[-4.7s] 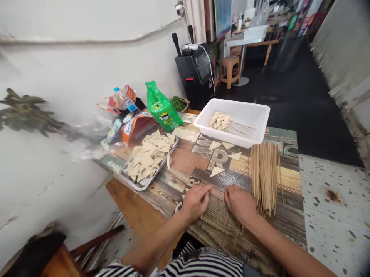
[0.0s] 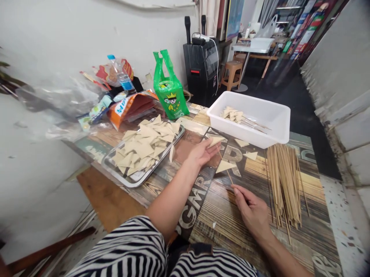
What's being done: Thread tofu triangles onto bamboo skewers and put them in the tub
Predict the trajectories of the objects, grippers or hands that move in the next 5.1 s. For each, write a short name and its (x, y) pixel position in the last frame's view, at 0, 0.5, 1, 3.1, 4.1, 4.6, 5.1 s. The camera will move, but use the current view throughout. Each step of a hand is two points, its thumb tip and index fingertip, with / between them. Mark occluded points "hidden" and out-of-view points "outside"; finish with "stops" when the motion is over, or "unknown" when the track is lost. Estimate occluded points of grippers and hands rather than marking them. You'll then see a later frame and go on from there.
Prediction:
bamboo skewer: (230, 177) (230, 176) (230, 175) (239, 173) (238, 176) (232, 178) (244, 174)
tofu triangle: (225, 166) (225, 165) (226, 165) (237, 161) (240, 170) (230, 171) (243, 166)
tofu triangle: (216, 141) (217, 140) (218, 141) (237, 148) (237, 149) (230, 160) (243, 155)
tofu triangle: (251, 155) (251, 155) (251, 155) (251, 155) (251, 155) (230, 156) (214, 156)
right hand: (235, 191)/(231, 186) (236, 192)/(231, 186) (236, 192)/(232, 186) (243, 190)/(237, 183) (240, 187)/(235, 183) (236, 188)/(230, 185) (246, 182)/(239, 180)

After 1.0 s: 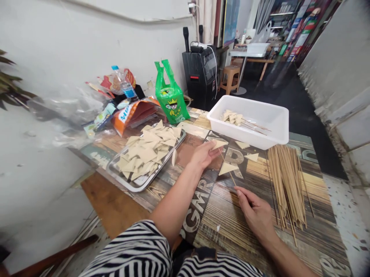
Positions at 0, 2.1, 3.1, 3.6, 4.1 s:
bamboo skewer: (232, 177) (241, 175) (241, 178) (235, 180) (246, 176)
tofu triangle: (228, 168) (238, 163) (241, 172) (232, 173) (245, 168)
tofu triangle: (219, 144) (237, 150) (237, 151) (231, 162) (244, 157)
tofu triangle: (253, 157) (253, 157) (253, 157) (232, 158) (216, 158)
right hand: (239, 194)/(234, 188) (245, 192)/(240, 185) (243, 188)/(237, 185) (238, 190)/(233, 188) (248, 184)/(242, 182)

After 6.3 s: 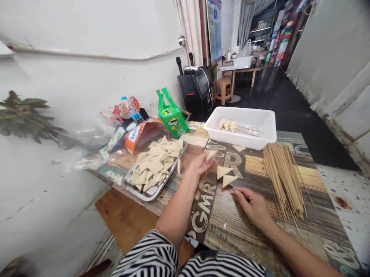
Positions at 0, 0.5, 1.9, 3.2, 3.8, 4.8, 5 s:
bamboo skewer: (231, 184) (231, 183) (232, 182) (241, 175) (238, 131) hidden hidden
tofu triangle: (228, 180) (228, 180) (230, 178) (238, 170) (233, 128) hidden hidden
tofu triangle: (223, 172) (223, 171) (225, 169) (233, 158) (227, 126) hidden hidden
tofu triangle: (211, 155) (213, 155) (219, 159) (228, 146) (221, 124) hidden hidden
tofu triangle: (239, 148) (239, 148) (239, 148) (239, 148) (239, 148) (231, 161) (230, 163)
left hand: (209, 152)/(209, 152) (211, 152)/(212, 152) (217, 157)/(218, 157) (219, 157)/(220, 154) (223, 160)/(224, 156) (243, 151)/(240, 150) (240, 151)/(237, 151)
right hand: (237, 192)/(232, 192) (237, 191)/(233, 192) (238, 190)/(232, 189) (249, 185)/(243, 182) (238, 129)/(240, 128) (249, 141)/(251, 140) (245, 138)/(249, 139)

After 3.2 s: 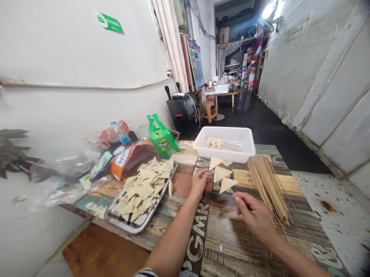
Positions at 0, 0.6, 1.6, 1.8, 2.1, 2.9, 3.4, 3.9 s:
white plastic tub: (224, 143) (224, 143) (224, 142) (223, 142) (212, 153) (210, 159) stops
bamboo skewer: (230, 189) (224, 146) hidden hidden hidden hidden hidden hidden
tofu triangle: (227, 184) (219, 144) hidden hidden hidden hidden hidden hidden
tofu triangle: (221, 173) (214, 143) hidden hidden hidden hidden hidden hidden
tofu triangle: (215, 162) (209, 142) hidden hidden hidden hidden hidden hidden
tofu triangle: (227, 163) (227, 163) (220, 176) (219, 179) (216, 185) (218, 197) (230, 196) (231, 192)
left hand: (209, 174)/(210, 170) (213, 175)/(214, 171) (231, 165)/(228, 164) (228, 166)/(226, 165) (215, 191)/(219, 185) (218, 190)/(220, 189) (232, 188)/(243, 190) (230, 183)/(236, 188)
right hand: (238, 198)/(233, 196) (223, 145)/(225, 144) (235, 155)/(236, 154) (231, 153)/(234, 154) (223, 169)/(227, 170) unknown

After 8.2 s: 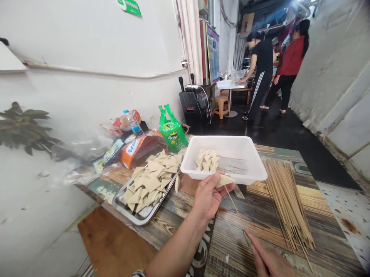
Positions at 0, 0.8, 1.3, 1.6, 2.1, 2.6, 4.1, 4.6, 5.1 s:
tofu triangle: (224, 181) (252, 206) (267, 216) (257, 222) (254, 225) (257, 228) (258, 230) hidden hidden
bamboo skewer: (236, 209) (252, 214) (260, 194) (247, 199) (243, 203) (245, 202) (247, 204) hidden hidden
tofu triangle: hidden hidden hidden hidden (192, 181) (223, 179) (229, 179) (223, 172) (218, 170)
left hand: (219, 174)/(223, 174) (245, 196)/(253, 198) (238, 194)/(237, 191) (183, 180)/(181, 177) (190, 181)/(189, 178) (220, 167)/(229, 165) (224, 178)/(226, 167) (219, 173)/(219, 164) (215, 171)/(214, 163)
right hand: (256, 253)/(246, 230) (262, 248)/(254, 235) (269, 235)/(263, 225) (262, 242)/(255, 234) (258, 246)/(251, 237) (260, 248)/(252, 239) (261, 250)/(253, 241) unknown

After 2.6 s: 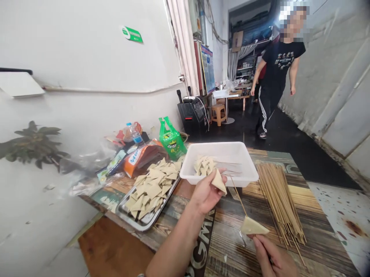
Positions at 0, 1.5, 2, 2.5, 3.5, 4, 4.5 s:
tofu triangle: (253, 227) (254, 229) hidden hidden (248, 232) stops
bamboo skewer: (241, 202) (243, 204) hidden hidden (233, 208) (233, 208) (235, 211)
tofu triangle: (219, 182) (225, 181) (219, 175) (215, 173) (219, 178) (221, 182) (226, 186)
left hand: (215, 170)/(224, 168) (220, 181)/(222, 170) (215, 176)/(215, 168) (212, 174)/(210, 167) (215, 176)/(215, 169) (215, 177)/(220, 175) (219, 181)/(224, 180)

